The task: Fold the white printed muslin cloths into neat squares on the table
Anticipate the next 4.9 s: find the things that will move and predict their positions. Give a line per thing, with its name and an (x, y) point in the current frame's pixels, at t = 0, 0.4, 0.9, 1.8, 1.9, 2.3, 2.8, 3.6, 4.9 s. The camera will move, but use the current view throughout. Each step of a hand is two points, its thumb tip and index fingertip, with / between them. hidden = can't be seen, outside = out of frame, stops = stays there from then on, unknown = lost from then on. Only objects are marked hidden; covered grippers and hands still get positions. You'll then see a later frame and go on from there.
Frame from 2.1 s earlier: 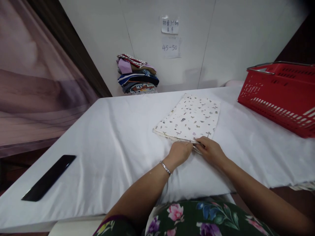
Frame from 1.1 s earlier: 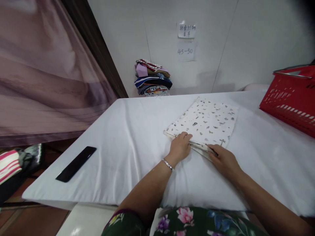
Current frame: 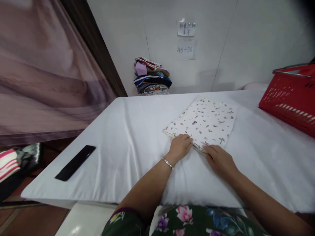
white printed muslin cloth: (204, 121) (205, 121) (206, 122) (205, 123) (204, 123) (204, 126) (202, 128) stops
left hand: (191, 144)/(193, 142) (187, 143)/(192, 141) (181, 142)/(186, 138) (171, 125)/(166, 124) (173, 123)/(167, 123) (170, 131)/(168, 129) (170, 127)/(169, 129) (166, 132)/(167, 128) (167, 132)/(168, 129)
right hand: (209, 153)/(203, 148) (210, 157)/(203, 149) (213, 160)/(203, 151) (211, 158)/(199, 150) (211, 158)/(199, 150) (207, 170)/(202, 155) (209, 145)/(201, 141) (198, 100)/(199, 98) (201, 101)/(201, 102)

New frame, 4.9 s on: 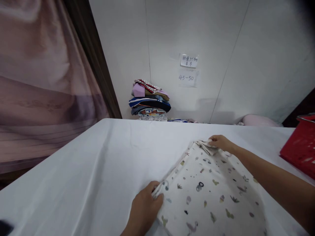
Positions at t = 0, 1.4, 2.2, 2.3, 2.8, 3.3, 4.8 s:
white printed muslin cloth: (214, 191) (212, 188) (212, 188) (212, 188) (213, 191) (216, 199) outside
left hand: (159, 196)/(161, 187) (158, 196)/(162, 187) (156, 199)/(161, 186) (156, 200)/(162, 187) (157, 200)/(162, 188) (158, 199)/(163, 186) outside/(161, 223)
right hand: (209, 141)/(208, 140) (207, 138)/(203, 136) (197, 137)/(195, 134) (195, 138)/(194, 135) (188, 148)/(189, 142) (213, 180)/(212, 165) outside

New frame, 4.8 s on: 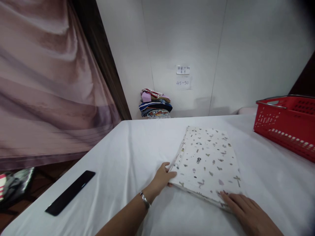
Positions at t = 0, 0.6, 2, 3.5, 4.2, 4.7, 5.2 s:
white printed muslin cloth: (208, 161) (207, 163) (218, 166) (208, 101) (194, 139) (190, 141) (191, 141)
left hand: (176, 173)/(171, 165) (169, 191)/(180, 175) (203, 192)/(203, 185) (168, 92)/(169, 91) (173, 158)/(175, 155) (237, 148)/(232, 145) (231, 144)/(230, 149)
right hand: (240, 214)/(222, 196) (249, 215)/(230, 198) (217, 206)/(210, 183) unknown

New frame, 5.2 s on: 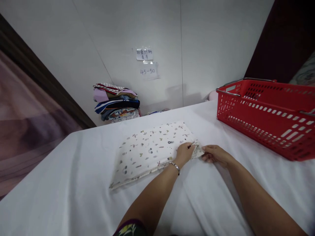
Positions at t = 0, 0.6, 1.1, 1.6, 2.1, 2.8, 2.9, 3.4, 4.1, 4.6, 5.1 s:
left hand: (194, 145)/(194, 151) (196, 152)/(197, 153) (198, 153)/(198, 153) (200, 149)/(197, 155) (204, 153)/(200, 153) (203, 151)/(200, 153) (203, 151)/(200, 153) (200, 147)/(197, 147) (198, 145)/(196, 144) (201, 148)/(199, 148) (201, 152)/(202, 150)
right hand: (202, 148)/(200, 151) (203, 151)/(203, 148) (203, 149)/(205, 146) (203, 148)/(204, 146) (204, 147)/(205, 146) (204, 146)/(204, 144) (203, 144)/(204, 145) (208, 139)/(204, 137) (202, 152)/(201, 152) (205, 146)/(205, 144) (201, 145)/(202, 144)

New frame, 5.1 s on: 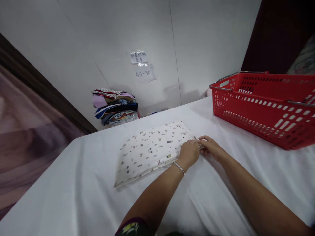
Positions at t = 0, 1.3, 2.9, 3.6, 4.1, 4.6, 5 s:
white printed muslin cloth: (153, 149) (158, 148) (166, 148) (166, 149) (162, 148) (162, 149) (162, 151)
left hand: (198, 148)/(199, 146) (170, 161)/(173, 156) (111, 195)/(116, 183) (119, 182)/(119, 192) (121, 183)/(120, 187) unknown

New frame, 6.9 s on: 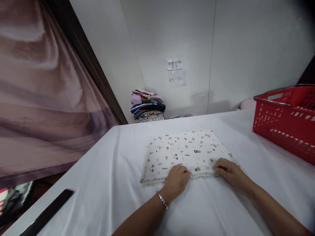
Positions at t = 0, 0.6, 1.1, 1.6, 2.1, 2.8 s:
left hand: (188, 176)/(190, 177) (200, 187)/(199, 170) (201, 190)/(198, 171) (169, 156)/(163, 148) (164, 146)/(158, 141) unknown
right hand: (215, 169)/(216, 173) (200, 177)/(195, 163) (207, 150)/(209, 143) (211, 153)/(211, 145) (196, 141)/(198, 134) (201, 150)/(200, 142)

